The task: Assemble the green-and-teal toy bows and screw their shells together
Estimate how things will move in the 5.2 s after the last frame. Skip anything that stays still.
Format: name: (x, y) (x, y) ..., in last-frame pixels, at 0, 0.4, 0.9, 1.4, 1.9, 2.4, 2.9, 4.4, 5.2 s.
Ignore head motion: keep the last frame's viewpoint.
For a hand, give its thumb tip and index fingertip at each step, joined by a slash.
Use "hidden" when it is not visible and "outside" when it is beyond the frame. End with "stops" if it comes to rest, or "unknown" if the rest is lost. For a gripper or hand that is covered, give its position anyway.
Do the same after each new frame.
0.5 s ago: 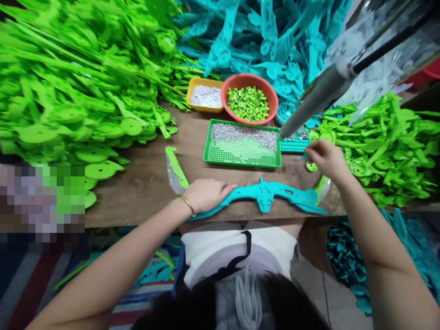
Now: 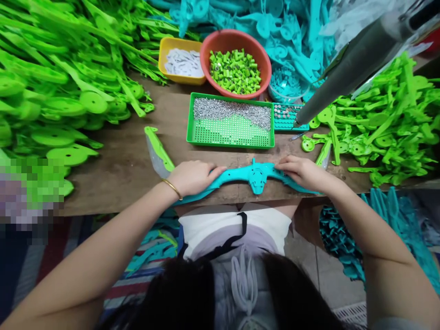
green-and-teal toy bow: (257, 176) (257, 176) (256, 176) (256, 176) (256, 176) (256, 178) (263, 181) (263, 186) (256, 186)
grey corded electric screwdriver: (351, 69) (351, 69) (351, 69) (351, 69) (351, 69) (351, 69) (351, 69) (303, 83) (252, 101)
left hand: (225, 169)/(212, 175) (225, 169)/(212, 176) (225, 169)/(212, 175) (225, 168)/(212, 175) (224, 169)/(211, 175) (222, 174)/(207, 177) (232, 174)/(215, 180) (175, 151)/(166, 141) (181, 146)/(178, 144)
right hand: (282, 171)/(273, 170) (281, 171)/(279, 171) (280, 171)/(278, 172) (281, 172)/(279, 173) (279, 175)/(278, 175) (277, 174)/(271, 170) (267, 174)/(266, 168) (253, 88)/(264, 75) (205, 94)/(218, 97)

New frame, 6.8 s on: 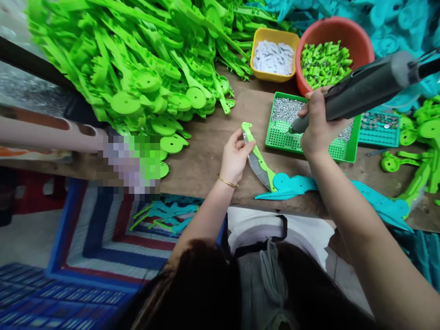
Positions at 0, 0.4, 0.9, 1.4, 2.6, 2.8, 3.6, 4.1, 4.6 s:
grey corded electric screwdriver: (359, 92) (354, 95) (345, 134) hidden (384, 123) (378, 158) (374, 162) (373, 147) (374, 95)
left hand: (257, 140)/(248, 130) (272, 164)/(252, 141) (275, 163)/(255, 144) (270, 163)/(256, 151) (280, 175)/(261, 154) (280, 174)/(260, 153) (279, 174)/(259, 152) (278, 174)/(261, 153) (278, 175)/(262, 156)
right hand: (320, 87)/(314, 95) (316, 93)/(316, 93) (282, 147)/(285, 126) unknown

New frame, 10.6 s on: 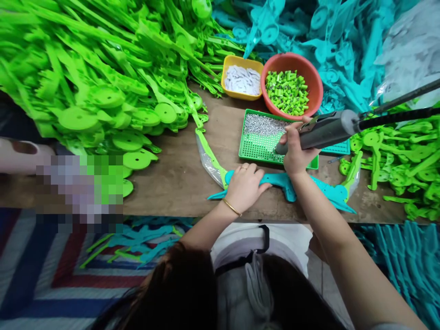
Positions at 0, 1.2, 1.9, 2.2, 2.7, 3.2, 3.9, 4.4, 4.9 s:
green-and-teal toy bow: (290, 186) (287, 183) (280, 186) (281, 188) (286, 185) stops
grey corded electric screwdriver: (324, 131) (323, 164) (309, 141) (308, 143) (375, 153) (333, 161) (323, 139) (394, 202) (366, 206)
left hand: (269, 185)/(262, 177) (267, 184)/(258, 178) (266, 187)/(259, 179) (265, 186)/(258, 179) (290, 206)/(280, 172) (287, 200)/(277, 171) (286, 206)/(276, 171) (287, 203)/(279, 170) (288, 200)/(279, 170)
right hand: (292, 128)/(298, 120) (284, 165)/(295, 149) (275, 141)/(284, 133) (273, 143)/(283, 133) (318, 154)/(326, 143) (293, 163)/(299, 159) (291, 135)/(295, 134) (345, 194)/(353, 179) (317, 201)/(320, 185)

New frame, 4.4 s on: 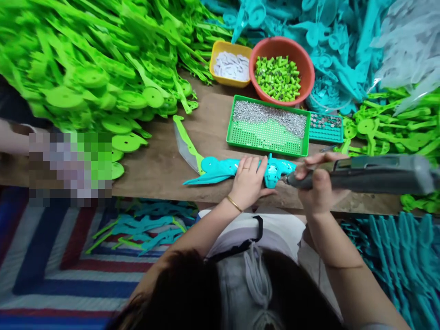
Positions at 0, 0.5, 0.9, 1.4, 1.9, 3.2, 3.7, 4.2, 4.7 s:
green-and-teal toy bow: (272, 172) (272, 173) (272, 172) (261, 173) (257, 171) (254, 172) stops
grey corded electric screwdriver: (364, 175) (343, 185) (335, 175) (318, 118) (364, 135) (323, 117) (360, 158) (344, 162) (340, 115)
left hand: (276, 190)/(267, 157) (276, 187)/(267, 158) (275, 190)/(266, 158) (275, 184)/(262, 161) (274, 177)/(265, 164) stops
right hand: (318, 170)/(328, 156) (296, 181)/(301, 167) (298, 171)/(317, 152) (289, 111)/(293, 111) (317, 132)/(326, 123) (293, 109)/(299, 110) (312, 157)/(322, 145) (298, 162)/(303, 150) (308, 109)/(314, 102)

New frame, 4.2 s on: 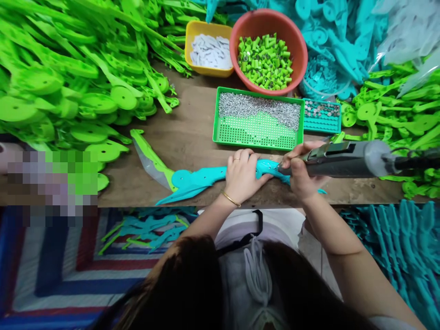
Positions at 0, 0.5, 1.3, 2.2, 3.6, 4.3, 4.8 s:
green-and-teal toy bow: (246, 171) (246, 171) (244, 170) (238, 172) stops
grey corded electric screwdriver: (340, 160) (335, 106) (388, 168) (352, 101) hidden (351, 110) (339, 113)
left hand: (270, 174)/(260, 158) (271, 175)/(260, 158) (271, 174)/(260, 157) (288, 193)/(282, 165) (291, 187)/(291, 168) stops
right hand: (289, 162)/(295, 147) (298, 101)/(306, 91) (329, 160)/(355, 141) (314, 100)/(320, 98) unknown

